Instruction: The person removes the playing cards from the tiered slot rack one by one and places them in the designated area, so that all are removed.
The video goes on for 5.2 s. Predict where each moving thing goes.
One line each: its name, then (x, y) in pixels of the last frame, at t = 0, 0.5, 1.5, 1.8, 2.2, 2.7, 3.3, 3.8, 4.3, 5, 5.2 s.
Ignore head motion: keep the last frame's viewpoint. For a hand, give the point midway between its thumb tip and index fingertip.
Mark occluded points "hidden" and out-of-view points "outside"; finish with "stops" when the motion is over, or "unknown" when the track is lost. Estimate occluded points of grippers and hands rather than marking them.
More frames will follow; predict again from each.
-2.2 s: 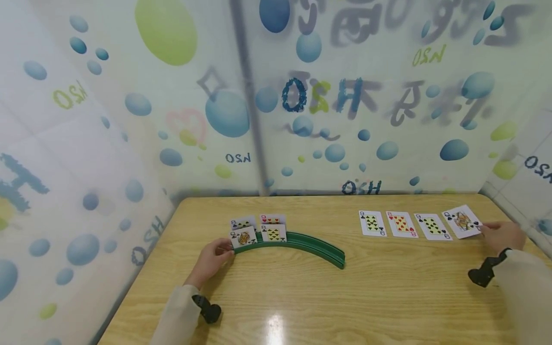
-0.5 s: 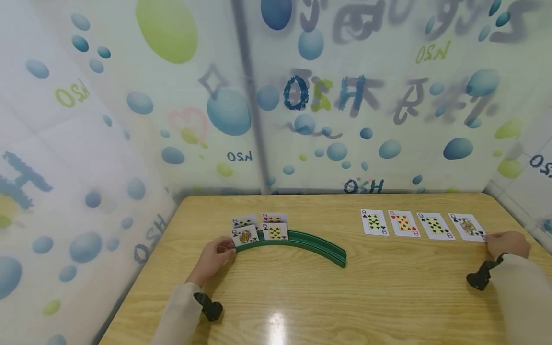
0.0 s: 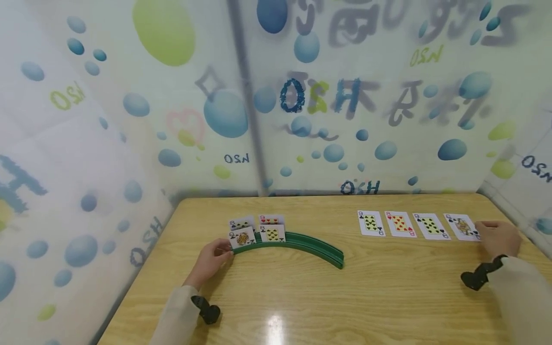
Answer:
eight of spades playing card: (273, 234) (273, 234) (273, 234) (273, 234) (273, 234) (273, 234) (273, 234) (273, 234) (276, 233) (293, 227) (303, 224)
right hand: (478, 225) (426, 208) (319, 224) (296, 228) (285, 231) (281, 234) (279, 238) (280, 238) (282, 235) (300, 229) (310, 226)

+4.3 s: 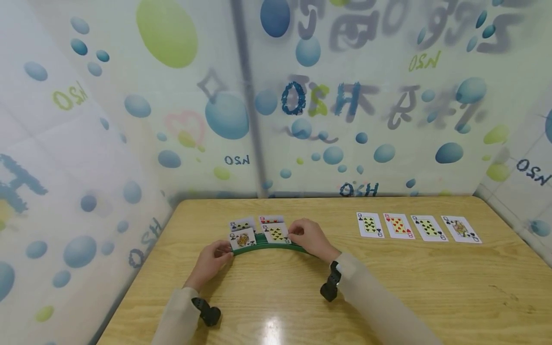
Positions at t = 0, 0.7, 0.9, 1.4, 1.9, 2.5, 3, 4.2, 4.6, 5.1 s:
eight of spades playing card: (276, 234) (294, 228) (304, 225) (338, 221) (369, 230) (382, 250) (382, 260) stops
right hand: (283, 236) (300, 230) (311, 227) (346, 225) (375, 232) (390, 251) (389, 259) (388, 259) (380, 251) (350, 238)

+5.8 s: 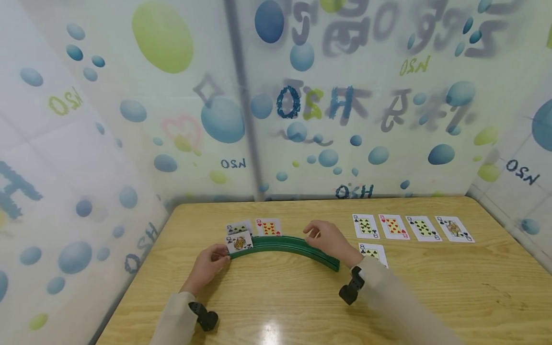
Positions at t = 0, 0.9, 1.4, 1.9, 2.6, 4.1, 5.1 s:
nine of hearts playing card: (269, 228) (269, 228) (269, 228) (269, 228) (270, 226) (306, 219) (366, 223)
right hand: (300, 237) (277, 235) (275, 237) (275, 236) (277, 233) (312, 230) (374, 235)

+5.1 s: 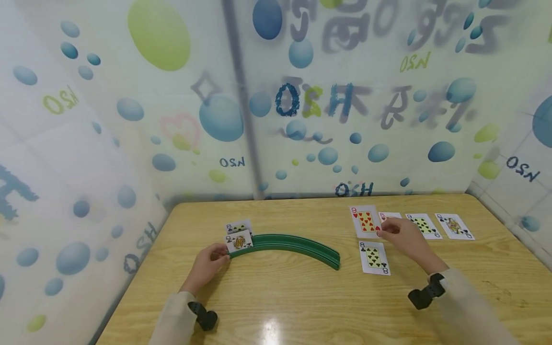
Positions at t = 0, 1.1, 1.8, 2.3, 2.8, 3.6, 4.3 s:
nine of hearts playing card: (366, 221) (407, 248) (407, 259) stops
right hand: (374, 233) (417, 258) (417, 265) (419, 266) (419, 266) (394, 253) (340, 243)

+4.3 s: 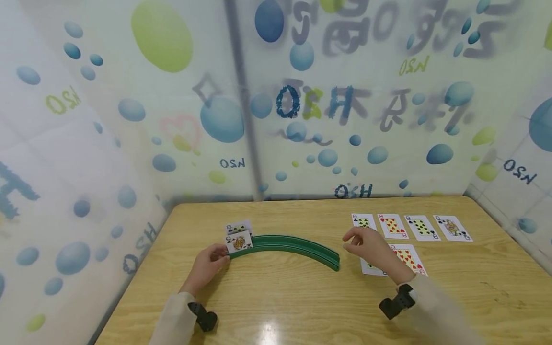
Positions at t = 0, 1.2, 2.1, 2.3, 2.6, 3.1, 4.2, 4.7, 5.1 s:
queen of spades playing card: (239, 242) (239, 242) (239, 242) (239, 242) (239, 243) (238, 244) (260, 234) (300, 222) (332, 216)
right hand: (340, 244) (264, 240) (247, 242) (246, 243) (245, 244) (245, 243) (267, 234) (306, 223) (339, 218)

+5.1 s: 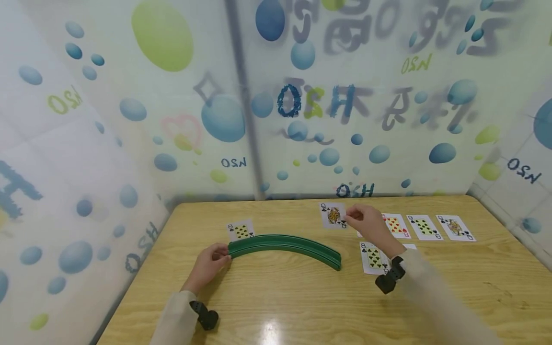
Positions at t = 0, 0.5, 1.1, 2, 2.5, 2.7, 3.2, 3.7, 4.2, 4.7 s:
queen of spades playing card: (334, 216) (383, 211) (425, 220) (436, 242) (442, 255) (444, 260) stops
right hand: (341, 218) (391, 215) (433, 223) unknown

